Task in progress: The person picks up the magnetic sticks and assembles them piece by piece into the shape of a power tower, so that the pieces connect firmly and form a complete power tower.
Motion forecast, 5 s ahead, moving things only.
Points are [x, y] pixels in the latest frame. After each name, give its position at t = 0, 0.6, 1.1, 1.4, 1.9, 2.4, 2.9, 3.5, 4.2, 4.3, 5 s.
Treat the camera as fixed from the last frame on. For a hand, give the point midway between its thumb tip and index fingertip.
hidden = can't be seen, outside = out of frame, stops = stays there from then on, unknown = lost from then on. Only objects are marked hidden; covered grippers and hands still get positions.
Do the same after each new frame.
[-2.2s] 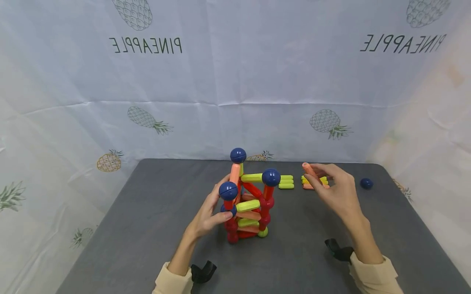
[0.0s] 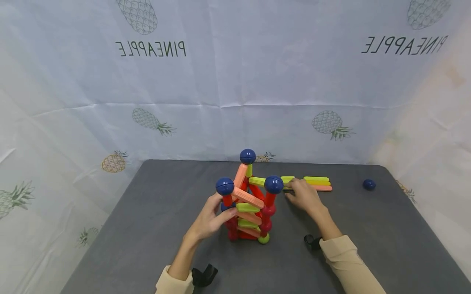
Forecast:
magnetic stick tower: [249, 206] [249, 207] [249, 207] [248, 207] [247, 208] [247, 208] [247, 209] [237, 201] [243, 200] [245, 201] [246, 207]
long salmon magnetic stick: [248, 198] [248, 198] [248, 198] [248, 198] [248, 198] [248, 198] [236, 192] [223, 186] hidden hidden hidden
short lime magnetic stick: [288, 186] [287, 186] [290, 179] [279, 153] [246, 186] [248, 184] [246, 187] [223, 173] [225, 169] [228, 170] [238, 174]
short lime magnetic stick: [288, 182] [288, 182] [288, 182] [288, 182] hidden hidden hidden hidden [288, 184] [287, 172] [249, 189]
left hand: [237, 206] [233, 198] [230, 197] [231, 198] [231, 197] [231, 198] [233, 196] [216, 182] [231, 191] [233, 193] [235, 208]
right hand: [286, 191] [286, 193] [287, 179] [275, 159] [238, 193] [238, 193] [238, 191] [280, 176] [286, 182] [285, 172] [244, 195]

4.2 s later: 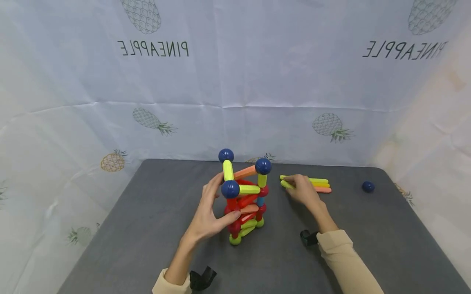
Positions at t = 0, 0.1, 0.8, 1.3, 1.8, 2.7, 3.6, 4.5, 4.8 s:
magnetic stick tower: [245, 202] [247, 202] [248, 209] [248, 209] [240, 201] [244, 202] [256, 203] [253, 206] [252, 206]
long salmon magnetic stick: hidden hidden hidden hidden [243, 168] [247, 172] [261, 181] hidden hidden
short lime magnetic stick: [228, 171] [231, 172] [240, 175] [240, 175] [237, 160] [243, 162] [263, 169] stops
short lime magnetic stick: [288, 185] [287, 173] [252, 191] [250, 192] [231, 175] [231, 175] [243, 174] [246, 170] [246, 170]
short lime magnetic stick: [284, 177] [284, 177] [284, 177] [284, 177] [284, 177] [285, 189] [290, 171] [256, 185] [255, 186]
left hand: [233, 192] [235, 194] [237, 209] [236, 201] [217, 185] [235, 196] [244, 201] [242, 196] [243, 196]
right hand: [287, 183] [286, 173] [249, 198] [245, 198] [289, 157] [284, 190] [288, 174] [252, 193] [252, 193]

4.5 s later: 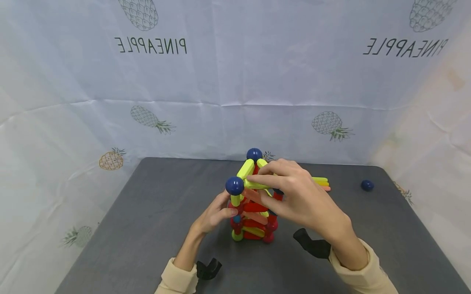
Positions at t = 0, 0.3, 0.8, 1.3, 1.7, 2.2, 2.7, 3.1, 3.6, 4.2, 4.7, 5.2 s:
short lime magnetic stick: [263, 164] [263, 164] [263, 164] [263, 164] [263, 164] [263, 164] [263, 164] [263, 164] [263, 164] [260, 174] [258, 173] [253, 166]
short lime magnetic stick: [246, 170] [246, 170] [246, 170] [246, 170] [246, 170] [246, 170] [246, 170] [246, 170] [246, 170] [243, 186] [247, 189] [259, 183]
short lime magnetic stick: [256, 185] [255, 185] [253, 186] [257, 184] [257, 184] [257, 184] [257, 184] [257, 184] [257, 184] [265, 195] [271, 189] [274, 171]
long salmon magnetic stick: [326, 189] [326, 189] [326, 189] [326, 189] [313, 188] [312, 193] [300, 149] [274, 157] [276, 156] [276, 160] [274, 153] [265, 140]
long yellow magnetic stick: [322, 184] [322, 184] [322, 184] [322, 184] [322, 184] [322, 184] [322, 184] [322, 184] [322, 184] [311, 184] [309, 181] [305, 151]
left hand: [242, 195] [242, 196] [245, 199] [243, 205] [242, 205] [242, 204] [242, 203] [242, 203] [239, 204] [236, 213] [251, 210] [255, 200]
right hand: [252, 192] [252, 193] [251, 192] [311, 176] [316, 192] [315, 195] [301, 152] [275, 158] [303, 155] [315, 189] [310, 181] [305, 149]

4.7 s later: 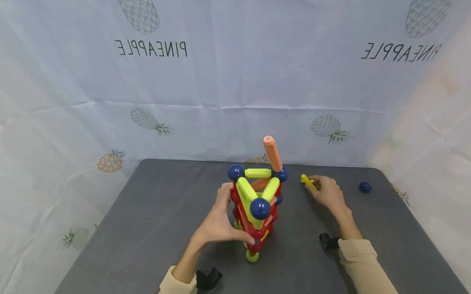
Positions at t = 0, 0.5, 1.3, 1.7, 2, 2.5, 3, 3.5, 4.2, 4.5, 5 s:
magnetic stick tower: [257, 211] [260, 203] [261, 203] [261, 202] [260, 203] [260, 202] [266, 206] [265, 209] stops
short lime magnetic stick: [258, 173] [252, 167] [251, 169] [248, 170] [247, 171] [248, 169] [256, 184] stops
short lime magnetic stick: [247, 189] [258, 184] [260, 186] [262, 184] [262, 185] [262, 184] [281, 186] [284, 188] stops
short lime magnetic stick: [270, 189] [273, 171] [271, 170] [269, 168] [268, 168] [269, 168] [269, 169] [265, 171] stops
long salmon magnetic stick: [273, 154] [264, 141] [262, 141] [256, 141] [256, 141] [256, 140] [256, 152] [257, 155] [257, 155] [259, 153] [262, 155]
long yellow magnetic stick: [308, 182] [304, 150] [279, 161] [280, 157] [280, 156] [280, 155] [289, 151] [290, 151] [290, 151] [286, 153] [286, 153]
long lime magnetic stick: [310, 178] [310, 178] [310, 178] [309, 181] [312, 187] [310, 162] [306, 151] [274, 175] stops
left hand: [251, 211] [254, 201] [255, 202] [252, 203] [245, 196] [248, 193] [258, 205] [261, 208] [250, 198] [253, 193] [252, 193]
right hand: [309, 184] [304, 149] [302, 150] [309, 180] [314, 190] [310, 162] [311, 146] [273, 172] [288, 168] [283, 170] [289, 169]

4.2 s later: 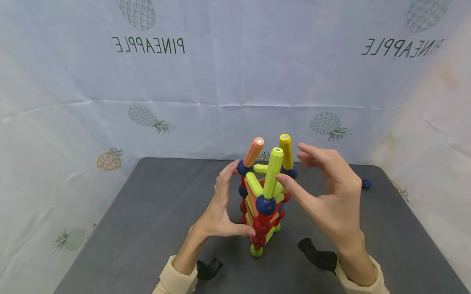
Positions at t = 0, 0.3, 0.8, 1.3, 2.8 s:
short lime magnetic stick: [254, 184] [254, 184] [254, 184] [254, 184] [250, 171]
short lime magnetic stick: [278, 189] [278, 189] [278, 189] [278, 189] [271, 182]
short lime magnetic stick: [261, 169] [261, 169] [261, 169] [261, 169] [273, 166]
long salmon magnetic stick: [253, 152] [255, 150] [258, 152] [259, 152] [259, 143]
long lime magnetic stick: [273, 173] [271, 170] [271, 171] [272, 172] [262, 161]
dark blue magnetic ball: [366, 185] [366, 185] [366, 185] [366, 185] [306, 124]
right hand: [284, 165] [279, 167] [285, 166] [366, 173] [307, 126]

